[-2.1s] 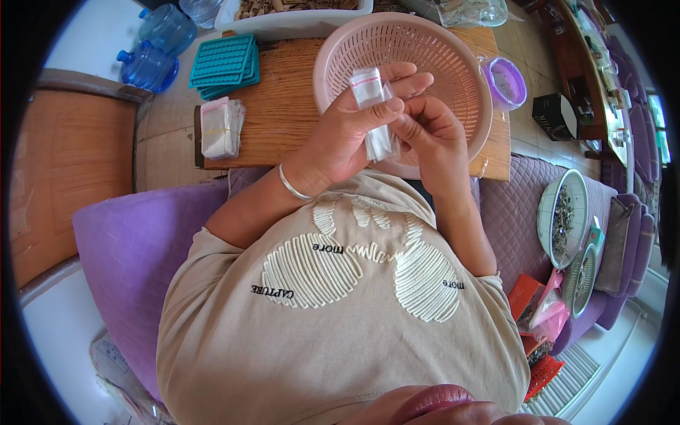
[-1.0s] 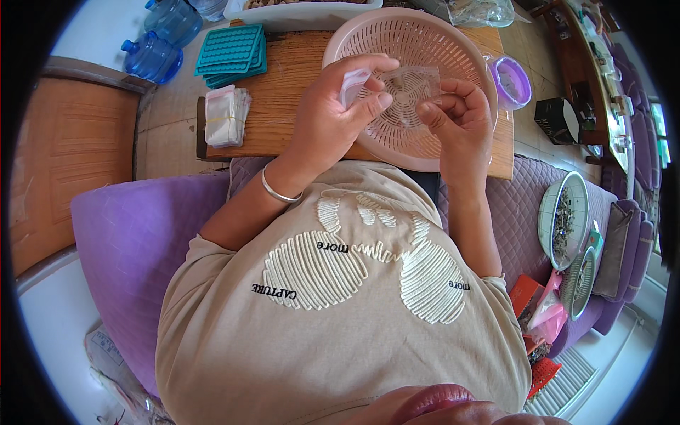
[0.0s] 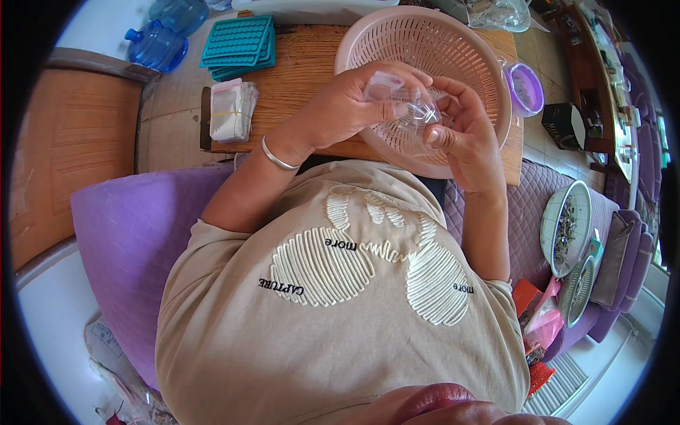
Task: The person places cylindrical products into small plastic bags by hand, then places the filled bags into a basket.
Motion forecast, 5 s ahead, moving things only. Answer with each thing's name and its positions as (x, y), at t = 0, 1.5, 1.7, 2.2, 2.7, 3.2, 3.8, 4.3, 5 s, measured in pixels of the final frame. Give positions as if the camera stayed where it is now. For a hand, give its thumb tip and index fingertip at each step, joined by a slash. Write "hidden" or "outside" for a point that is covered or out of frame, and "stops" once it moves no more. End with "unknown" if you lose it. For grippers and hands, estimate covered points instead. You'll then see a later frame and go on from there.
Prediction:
stack of small zip bags with red stripe: (382, 88) (340, 49) (386, 70) (378, 52) (389, 57) (412, 88) (420, 90) (394, 73) (407, 80)
single clear plastic bag: (419, 108) (379, 29) (408, 45) (367, 9) (424, 30) (428, 69) (435, 88) (422, 91) (430, 101)
brown cylindrical bark piece: hidden (423, 76) (427, 70) (420, 79) (439, 82) (438, 70) (444, 78) (421, 81) (429, 95)
dried green herb sprig: hidden (434, 47) (472, 51) (463, 71) (449, 76) (443, 62) (448, 75) (416, 72) (424, 89)
left hand: (408, 111)/(422, 96) (377, 51)/(373, 43) (407, 59)/(406, 60) (425, 64)/(415, 46) (431, 70)/(414, 50) (407, 90)/(417, 68) (422, 93)/(429, 64) (428, 102)/(419, 66) (426, 107)/(424, 76)
right hand: (425, 128)/(437, 81) (457, 69)/(454, 53) (496, 73)/(487, 54) (483, 96)/(478, 79) (454, 105)/(468, 93) (461, 87)/(468, 76) (451, 86)/(455, 70) (471, 81)/(472, 65) (461, 68)/(465, 55)

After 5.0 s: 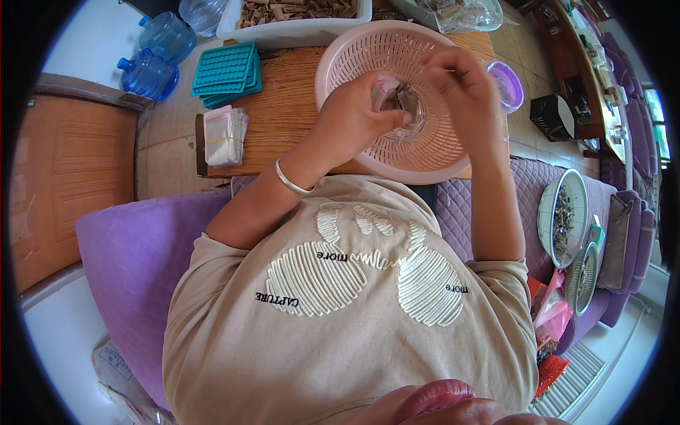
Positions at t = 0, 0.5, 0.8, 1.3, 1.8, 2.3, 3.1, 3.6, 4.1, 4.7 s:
stack of small zip bags with red stripe: (384, 92) (368, 91) (371, 90) (381, 87) (380, 87) (380, 102) (379, 105) (370, 109) (366, 110) (363, 114)
single clear plastic bag: (407, 110) (402, 113) (402, 119) (407, 120) (406, 125) (403, 114) (416, 122) (408, 138) (409, 140) (406, 148)
brown cylindrical bark piece: (408, 104) (401, 105) (401, 113) (403, 120) (407, 131) (400, 119) (411, 128) (405, 141) (410, 145) (409, 149)
dried green herb sprig: (401, 100) (395, 94) (396, 102) (397, 115) (398, 127) (395, 113) (407, 122) (397, 140) (396, 144) (395, 149)
left hand: (403, 117)/(399, 87) (399, 97)/(400, 94) (397, 95)/(396, 97) (409, 98)/(409, 95) (405, 105)/(409, 96) (408, 132)/(398, 72) (414, 136)/(401, 84) (403, 125)/(397, 109) (403, 121)/(401, 108) (399, 126)/(404, 119)
right hand: (431, 75)/(433, 61) (408, 116)/(423, 97) (417, 109)/(426, 96) (424, 105)/(432, 95) (429, 108)/(436, 97) (435, 101)/(437, 93) (467, 115)/(469, 109) (432, 131)/(442, 123) (435, 130)/(433, 120) (442, 133)/(449, 114)

